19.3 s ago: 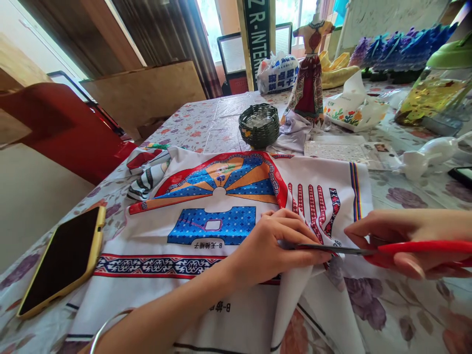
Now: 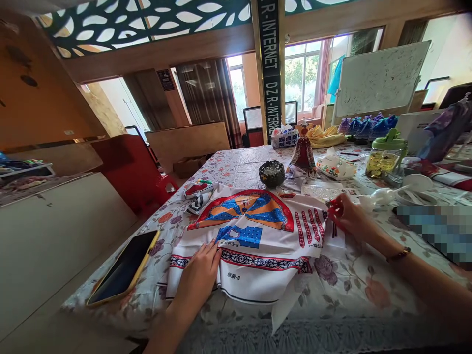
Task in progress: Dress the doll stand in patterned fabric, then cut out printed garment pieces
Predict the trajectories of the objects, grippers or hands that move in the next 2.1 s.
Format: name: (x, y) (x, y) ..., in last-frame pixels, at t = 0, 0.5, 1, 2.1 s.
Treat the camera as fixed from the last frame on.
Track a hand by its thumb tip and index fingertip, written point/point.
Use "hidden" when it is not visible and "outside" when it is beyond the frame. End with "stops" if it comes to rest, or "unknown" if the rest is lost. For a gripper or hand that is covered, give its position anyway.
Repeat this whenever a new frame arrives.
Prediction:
left hand: (220, 251)/(220, 242) (236, 257)/(228, 243) (246, 261)/(232, 240) (257, 271)/(270, 257)

